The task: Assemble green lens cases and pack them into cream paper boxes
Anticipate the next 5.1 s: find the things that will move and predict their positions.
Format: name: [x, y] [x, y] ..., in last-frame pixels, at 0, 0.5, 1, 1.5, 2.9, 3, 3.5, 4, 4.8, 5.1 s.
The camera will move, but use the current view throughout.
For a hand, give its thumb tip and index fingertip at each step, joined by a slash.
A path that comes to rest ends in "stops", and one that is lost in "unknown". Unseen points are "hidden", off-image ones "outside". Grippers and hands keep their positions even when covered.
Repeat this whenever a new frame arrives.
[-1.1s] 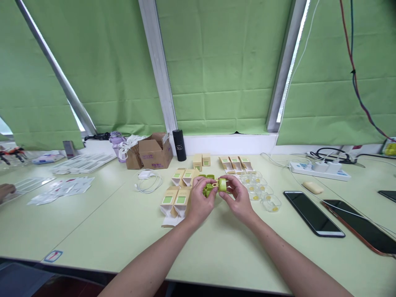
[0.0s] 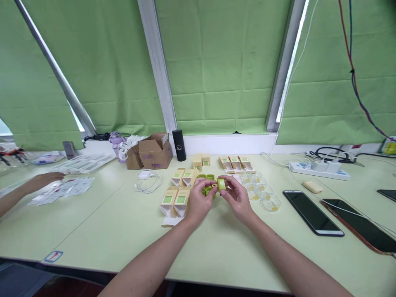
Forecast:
right hand: [221, 190]/[219, 179] [223, 188]/[225, 171] [225, 190]/[221, 179] [226, 188]/[221, 184] [228, 187]/[223, 191] stops

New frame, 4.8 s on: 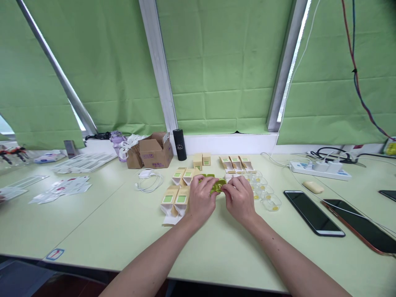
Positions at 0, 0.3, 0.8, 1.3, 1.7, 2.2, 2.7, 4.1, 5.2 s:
green plastic lid: [218, 186] [218, 185] [217, 184] [211, 178] [211, 178] [212, 178] [213, 178] [208, 172] [213, 201]
small cream ring handle: hidden hidden [219, 185] [223, 189] hidden hidden hidden hidden [223, 195]
left hand: [216, 189]/[220, 179] [215, 189]/[220, 179] [213, 188]/[217, 177] [209, 183]/[207, 172] [211, 184]/[209, 173] [212, 184]/[209, 173] [213, 185]/[210, 173] [207, 174]/[205, 180] [205, 207]/[207, 215]
right hand: [226, 186]/[222, 190] [227, 186]/[222, 190] [225, 187]/[222, 191] [227, 189]/[224, 192] [227, 196]/[224, 197] [226, 195]/[224, 198] [226, 195]/[224, 195] [233, 182]/[230, 184] [236, 188]/[233, 190]

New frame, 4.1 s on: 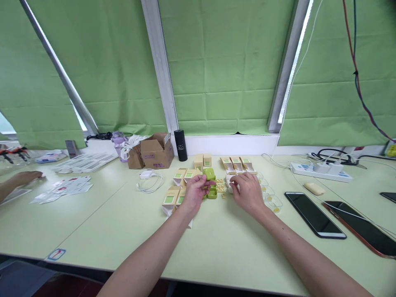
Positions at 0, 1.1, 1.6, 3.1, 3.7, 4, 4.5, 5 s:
green plastic lid: [209, 173] [214, 202] [214, 202] [212, 202] [212, 202] [212, 202] hidden hidden
cream paper box: [207, 161] [207, 161] [207, 161] [207, 161] [212, 162] [218, 157] [234, 191] [240, 205]
left hand: [208, 175]/[206, 181] [206, 208]/[208, 215] [207, 208]/[207, 213] [206, 167]/[207, 155] [211, 165]/[212, 157] [215, 161]/[217, 153] [225, 196]/[227, 183] [226, 207]/[233, 188]
right hand: [234, 183]/[231, 185] [237, 189]/[234, 191] [236, 190]/[233, 193] [232, 192]/[233, 195] [233, 191]/[233, 192] [239, 185]/[238, 185] [252, 186]/[248, 181] [250, 198]/[242, 190]

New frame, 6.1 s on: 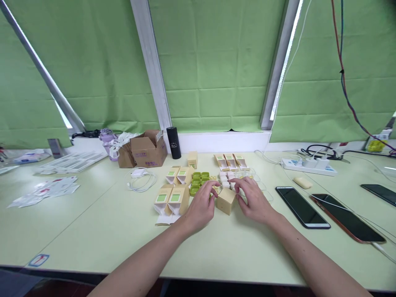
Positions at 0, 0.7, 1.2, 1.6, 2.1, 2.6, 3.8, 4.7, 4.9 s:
cream paper box: [226, 200] [227, 202] [227, 200] [225, 195] [221, 187] [220, 187] [222, 191] [219, 188] [219, 188]
left hand: [212, 196]/[220, 187] [217, 203]/[219, 186] [228, 210]/[222, 194] [228, 205]/[221, 189] [217, 194]/[219, 186] [217, 194]/[222, 190] stops
right hand: [241, 197]/[230, 184] [240, 196]/[230, 186] [241, 193]/[232, 184] [237, 190]/[234, 181] [230, 197]/[230, 179] [229, 198]/[229, 179] [231, 199]/[230, 180] [242, 186]/[242, 173] [243, 184]/[243, 172]

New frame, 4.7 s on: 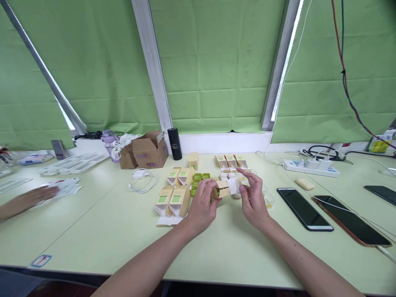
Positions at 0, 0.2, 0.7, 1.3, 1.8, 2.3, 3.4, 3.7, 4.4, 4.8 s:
cream paper box: [220, 190] [220, 190] [219, 190] [217, 189] [216, 189] [215, 190] [209, 186] [209, 185] [209, 183] [204, 176]
clear lens case with green lid: hidden hidden [219, 189] [219, 189] [219, 189] [220, 190] [215, 185] [215, 183] [223, 182] [231, 189]
left hand: [215, 198]/[220, 189] [215, 197]/[220, 187] [214, 199]/[219, 179] [214, 197]/[217, 179] [213, 198]/[218, 178] [214, 199]/[218, 179] [210, 192]/[212, 176] [209, 192]/[212, 176] [207, 190]/[208, 173] [207, 183]/[198, 168]
right hand: [243, 187]/[243, 175] [244, 186]/[244, 174] [248, 190]/[233, 181] [236, 195]/[231, 197] [234, 198]/[232, 200] [229, 198]/[224, 190] [218, 185]/[218, 189] [220, 184]/[221, 188] [230, 174]/[232, 179] [233, 176]/[235, 181]

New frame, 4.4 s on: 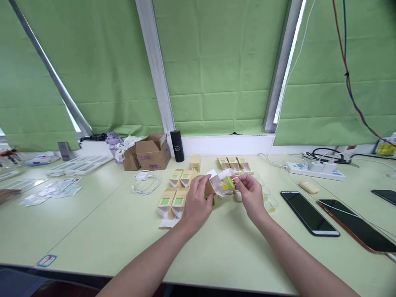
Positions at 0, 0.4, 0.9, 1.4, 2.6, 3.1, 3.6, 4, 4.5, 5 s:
cream paper box: [212, 185] [207, 178] [205, 179] [205, 176] [221, 177] stops
clear lens case with green lid: [226, 185] [235, 192] [231, 211] stops
left hand: [210, 192]/[211, 175] [210, 186]/[201, 170] [204, 176]/[195, 169] [199, 175]/[200, 173] [216, 191]/[214, 176] [218, 190]/[214, 176] [217, 191]/[214, 178] stops
right hand: [233, 176]/[234, 181] [236, 179]/[238, 183] [233, 203]/[231, 206] [230, 203]/[231, 205] [224, 181]/[221, 180] [222, 183]/[220, 180] stops

